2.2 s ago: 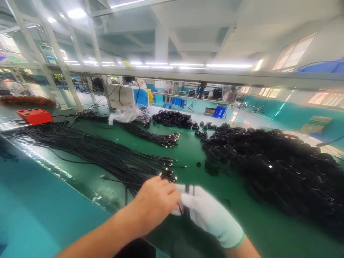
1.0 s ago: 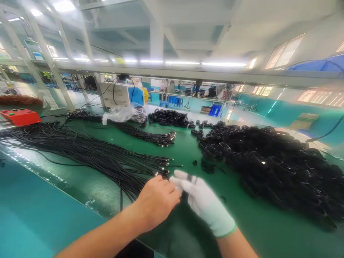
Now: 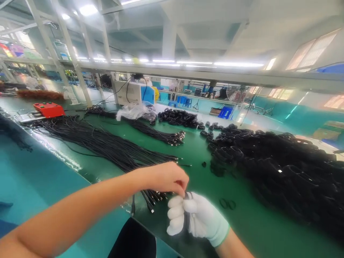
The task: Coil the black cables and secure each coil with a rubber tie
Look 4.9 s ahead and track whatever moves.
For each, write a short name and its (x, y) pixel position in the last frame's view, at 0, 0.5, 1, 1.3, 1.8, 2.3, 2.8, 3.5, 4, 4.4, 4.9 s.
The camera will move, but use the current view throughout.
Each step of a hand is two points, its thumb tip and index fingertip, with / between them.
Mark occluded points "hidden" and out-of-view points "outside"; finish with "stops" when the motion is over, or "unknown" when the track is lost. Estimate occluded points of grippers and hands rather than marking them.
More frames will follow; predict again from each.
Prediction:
black cable: (187, 212) (190, 196) (176, 199) (172, 207) (169, 215) (173, 227) (176, 207) (191, 197) (191, 197) (194, 203) (255, 180)
black rubber tie: (224, 204) (224, 204) (224, 204) (224, 204) (224, 204) (224, 204) (224, 204) (224, 204) (224, 204) (224, 204) (231, 201)
left hand: (184, 197)/(179, 197) (185, 190)/(185, 193) (172, 202)/(176, 192) (169, 200)/(174, 198) (163, 204)/(175, 201) (168, 206)/(183, 206) (172, 191)/(187, 196) (184, 182)/(187, 185) (185, 188)/(187, 190) (185, 189)/(193, 191) (221, 198)/(223, 200)
right hand: (186, 206)/(175, 204) (192, 201)/(182, 211) (171, 215)/(159, 231) (163, 233)/(159, 251) (159, 244)/(154, 254) (177, 212)/(163, 229) (163, 228)/(161, 195) (188, 192)/(176, 186) (182, 201)/(180, 201) (189, 207)/(182, 205) (259, 173)/(248, 167)

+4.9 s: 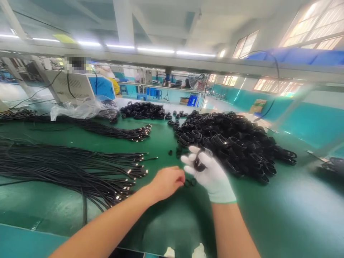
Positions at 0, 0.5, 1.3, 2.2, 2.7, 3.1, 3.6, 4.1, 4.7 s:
black cable: (200, 160) (172, 171) (161, 173) (157, 187) (158, 181) (152, 178) (150, 180) stops
black rubber tie: (187, 183) hidden hidden (147, 199) hidden hidden hidden hidden hidden
left hand: (179, 183)/(182, 184) (160, 172)/(158, 178) (134, 196)/(142, 198) (147, 189)/(148, 196) (149, 173)/(158, 162) (151, 171)/(156, 165) (150, 184)/(148, 185) (148, 178)/(147, 180) (143, 172)/(154, 168)
right hand: (202, 153)/(196, 149) (161, 170)/(166, 163) (152, 191)/(151, 172) (149, 203)/(149, 182) (154, 194)/(144, 179) (156, 168)/(145, 176) (140, 198)/(142, 182) (144, 190)/(142, 177) (145, 185)/(142, 170)

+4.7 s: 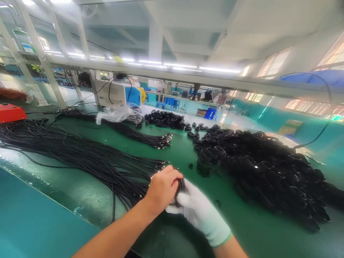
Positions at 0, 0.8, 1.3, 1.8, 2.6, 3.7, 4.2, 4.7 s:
black cable: (180, 191) (180, 191) (181, 187) (181, 190) (175, 190) (182, 181) hidden hidden
left hand: (172, 181)/(183, 179) (170, 185)/(182, 182) (173, 180)/(183, 176) (175, 179)/(182, 176) (176, 180)/(177, 174) (164, 177)/(162, 183) unknown
right hand: (177, 196)/(172, 179) (174, 198)/(171, 182) (179, 194)/(173, 180) (185, 189)/(174, 183) (178, 189)/(170, 182) (183, 188)/(181, 174) (218, 145)/(222, 141) unknown

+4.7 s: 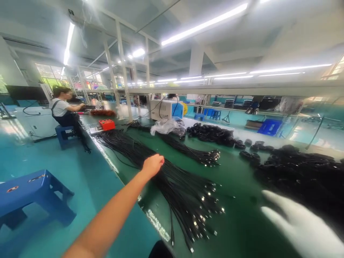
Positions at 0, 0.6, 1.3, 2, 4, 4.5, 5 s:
black cable: hidden (162, 158) (184, 160) (260, 241) (293, 244) outside (284, 245)
left hand: (164, 165)/(163, 163) (160, 160)/(161, 157) (180, 164)/(183, 163) (239, 210)/(252, 213) (238, 244)/(239, 252) (262, 227)/(259, 228) (243, 253)/outside

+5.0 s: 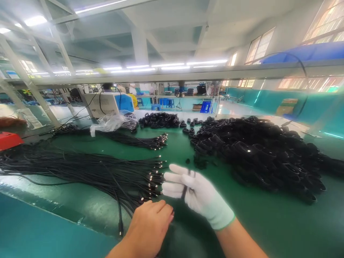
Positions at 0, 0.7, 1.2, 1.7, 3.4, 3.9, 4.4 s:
black cable: (186, 188) (185, 191) (169, 209) (178, 194) (162, 232) outside (148, 243)
left hand: (167, 208)/(168, 215) (159, 187)/(160, 193) (164, 202)/(162, 200) (158, 190)/(160, 200) (147, 255)/outside (120, 207)/(122, 212) outside
right hand: (183, 177)/(176, 173) (188, 182)/(176, 178) (167, 209)/(157, 204) (178, 181)/(169, 174) (197, 173)/(196, 183) outside (141, 228)/(137, 226)

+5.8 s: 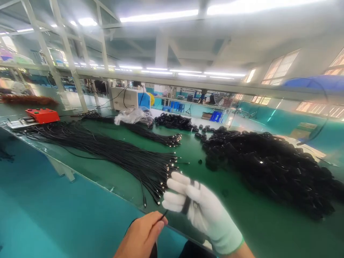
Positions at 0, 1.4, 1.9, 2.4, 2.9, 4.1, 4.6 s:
black cable: (187, 202) (189, 205) (175, 230) (191, 226) (176, 231) (190, 205) (183, 219)
left hand: (164, 221)/(168, 231) (171, 228)/(172, 241) (173, 216)/(168, 211) (118, 206)/(117, 208) (134, 204)/(141, 202) (187, 211)/(190, 221) (172, 187)/(172, 200)

